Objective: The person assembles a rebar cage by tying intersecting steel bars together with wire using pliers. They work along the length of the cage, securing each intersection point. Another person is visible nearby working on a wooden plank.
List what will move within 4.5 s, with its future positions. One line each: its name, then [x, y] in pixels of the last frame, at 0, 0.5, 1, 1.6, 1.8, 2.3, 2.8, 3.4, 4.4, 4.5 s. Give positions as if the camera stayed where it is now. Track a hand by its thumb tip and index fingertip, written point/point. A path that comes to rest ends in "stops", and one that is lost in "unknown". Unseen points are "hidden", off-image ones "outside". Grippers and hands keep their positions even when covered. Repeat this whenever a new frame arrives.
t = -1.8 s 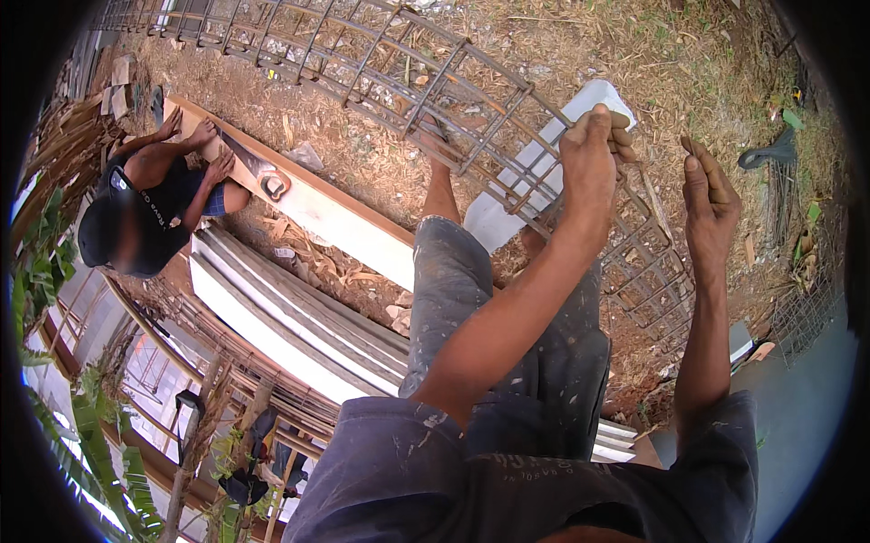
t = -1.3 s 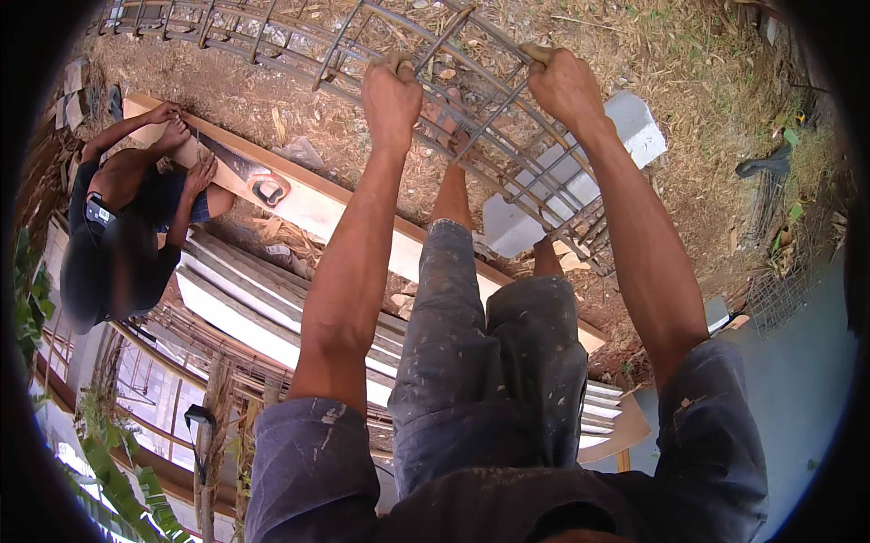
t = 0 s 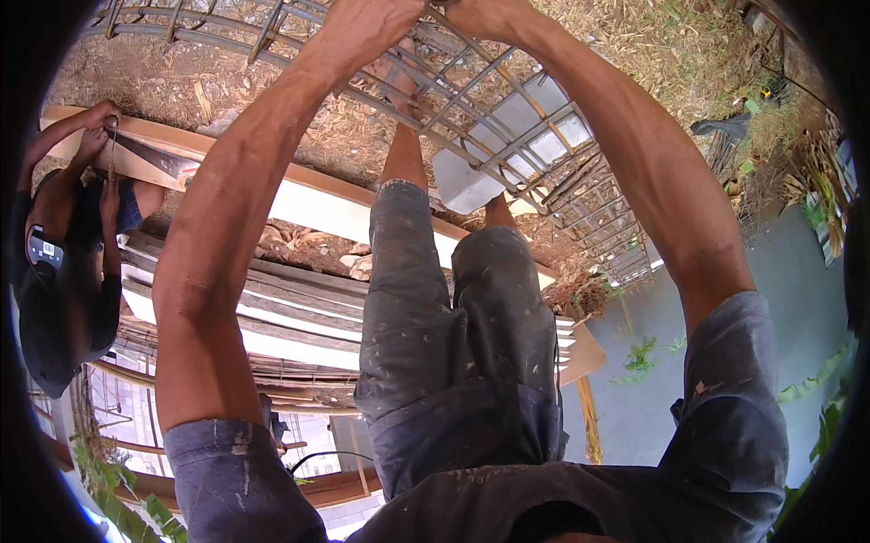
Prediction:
steel tying pliers: [575, 182] [575, 182] [575, 182] [575, 182] [575, 173] [612, 187] outside [458, 43] [436, 55] [416, 51]
thin tie wire: [432, 8] [423, 23] hidden hidden hidden [400, 15] [465, 5] [451, 5] [468, 21] [465, 12]
left hand: [407, 13]/[406, 9] [403, 8]/outside outside [408, 7]/outside [398, 9]/outside [407, 11]/[407, 7] [446, 10]/[461, 3] [451, 12]/[472, 19] [480, 29]/[517, 34] [473, 18]/[505, 17]
right hand: outside [445, 13]/[432, 10] outside [591, 108]/[614, 115] [556, 162]/[602, 162] [609, 177]/[609, 165] [603, 44]/outside [496, 58]/[510, 56] [526, 59]/[531, 85] [513, 56]/[519, 78]

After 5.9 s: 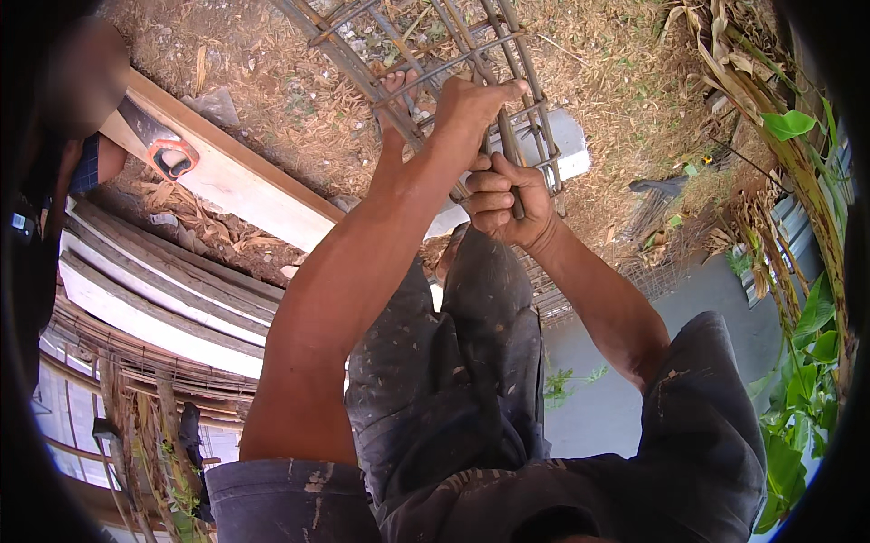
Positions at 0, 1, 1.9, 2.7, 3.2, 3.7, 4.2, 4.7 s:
steel tying pliers: [506, 143] [495, 168] hidden hidden hidden hidden hidden hidden
thin tie wire: [496, 79] [488, 102] [463, 217] [382, 26] [376, 21] [381, 19] [378, 27] [372, 51]
left hand: [517, 95]/[501, 102] [482, 96]/[486, 110] [462, 209]/[468, 202] [342, 12]/[338, 5] [344, 34]/[352, 19] [339, 35]/[360, 16] [372, 28]/[377, 18] [368, 22]/[373, 14]
right hand: [484, 154]/[471, 172] [498, 193]/[481, 163] [472, 221]/[456, 206] [431, 47]/[421, 30] [405, 23]/[401, 21] [404, 23]/[398, 28] [385, 42]/[384, 38] [411, 65]/[394, 71]

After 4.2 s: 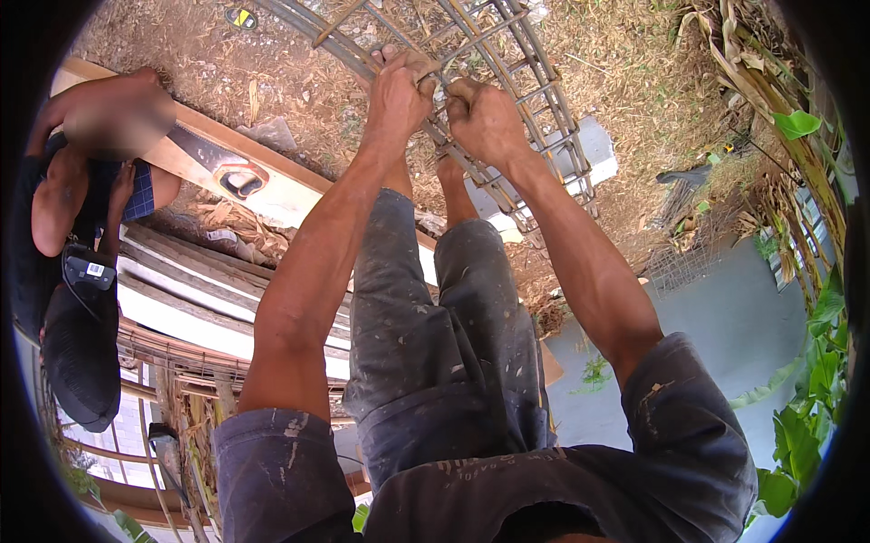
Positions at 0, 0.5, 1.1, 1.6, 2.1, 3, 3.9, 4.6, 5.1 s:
steel tying pliers: hidden hidden [548, 171] [520, 89] [489, 84] [487, 125] [497, 119] [467, 90] [466, 111]
thin tie wire: [440, 79] [436, 98] [431, 81] [444, 72] [450, 67] [461, 72] [472, 82] [482, 85] [475, 97]
left hand: [434, 78]/[437, 68] [429, 70]/[431, 62] [418, 76]/[424, 74] [434, 72]/[439, 72] [451, 74]/[456, 72] [480, 66]/[482, 92] [491, 74]/[494, 81] [502, 83]/[492, 92] [481, 95]/[446, 90]
right hand: [451, 96]/[447, 90] [470, 111]/[455, 114] [550, 191]/[558, 167] [552, 136]/[539, 91] [521, 128]/[522, 94] [496, 143]/[486, 161] [502, 159]/[505, 156] [500, 161]/[514, 153] [483, 178]/[477, 137]

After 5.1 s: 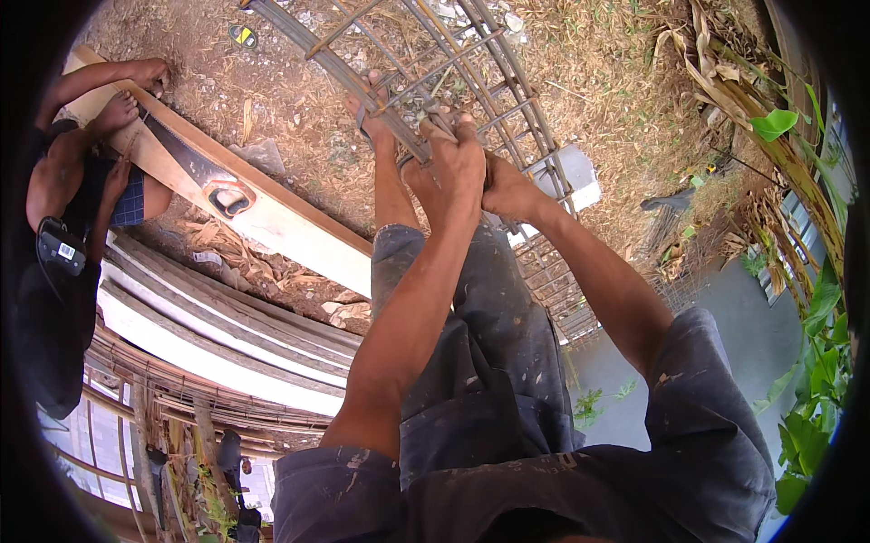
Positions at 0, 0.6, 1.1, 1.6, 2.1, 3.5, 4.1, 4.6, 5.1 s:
steel tying pliers: [446, 129] [495, 147] hidden hidden hidden hidden hidden hidden hidden
thin tie wire: [455, 117] [484, 194] [476, 139] [419, 12] [405, 20] outside [405, 9] [416, 13] outside
left hand: [460, 114]/[428, 111] [484, 202]/[490, 198] [456, 111]/[462, 99] [406, 31]/[396, 32] [386, 28]/[395, 29] outside [393, 15]/[381, 22] [408, 1]/[392, 5] [400, 7]/outside
right hand: [463, 194]/[457, 156] [484, 174]/[497, 152] [499, 149]/[480, 153] [450, 9]/[452, 10] [419, 11]/[412, 12] [428, 13]/outside [422, 11]/[410, 4] [409, 12]/[403, 10] outside

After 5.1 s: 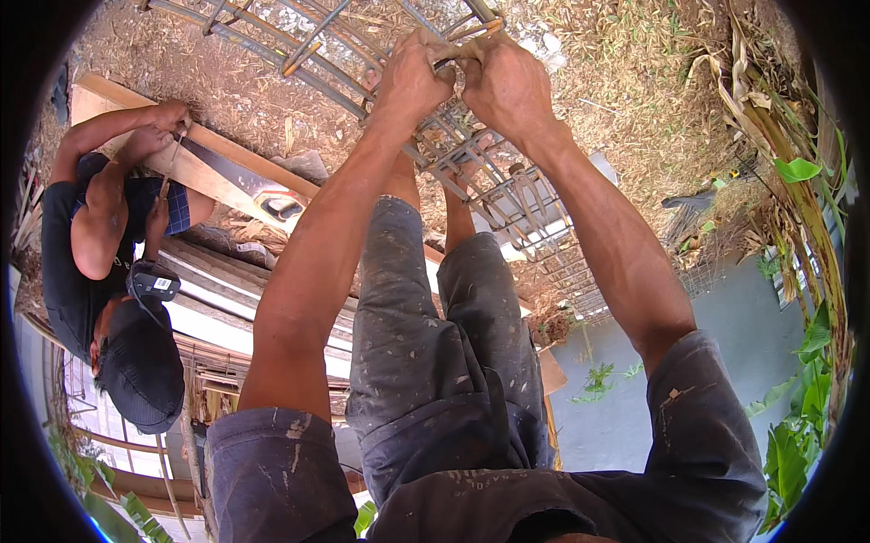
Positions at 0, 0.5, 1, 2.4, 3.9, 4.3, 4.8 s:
steel tying pliers: hidden hidden [523, 187] [551, 81] [554, 117] [485, 85] [472, 142]
thin tie wire: [455, 54] [445, 49] [449, 65] [490, 52] [494, 61] [480, 78] [445, 73]
left hand: [446, 64]/[461, 49] [437, 62]/[455, 50] [450, 68]/[462, 68] [500, 46]/[524, 53] [509, 52]/[519, 75] [510, 84]/[496, 100] [455, 82]/[437, 85]
right hand: [476, 62]/[473, 56] [521, 134]/[522, 136] [528, 210]/[533, 193] [592, 123]/[587, 84] [549, 156]/[575, 136] [505, 176]/[518, 172] [461, 152]/[450, 183]

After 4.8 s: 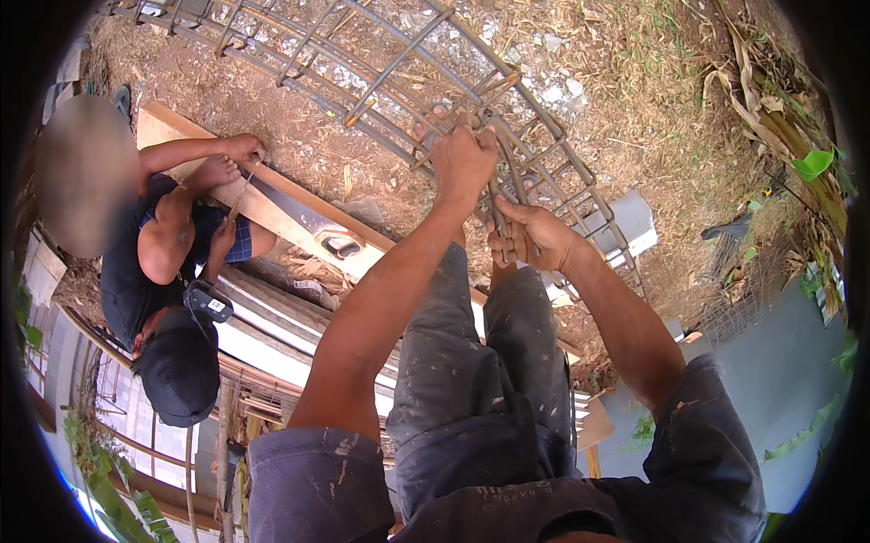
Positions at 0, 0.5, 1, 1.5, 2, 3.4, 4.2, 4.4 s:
steel tying pliers: [506, 183] [491, 173] [491, 190] [489, 205] [530, 231] hidden hidden hidden
thin tie wire: [481, 125] [481, 100] [490, 121] [491, 124] [477, 173] [564, 268] [462, 88] [381, 5]
left hand: [489, 133]/[476, 136] [501, 125]/[497, 121] [503, 125]/[504, 146] [498, 111]/[495, 136] [462, 171]/[465, 178] [567, 270]/[564, 263] [428, 82]/[421, 91] [332, 21]/[331, 17]
right hand: [498, 192]/[490, 220] [509, 172]/[509, 189] [502, 179]/[475, 202] [510, 189]/[477, 215] [545, 258]/[532, 244] [565, 272]/[562, 279] [503, 88]/[504, 91] [430, 9]/[438, 11]

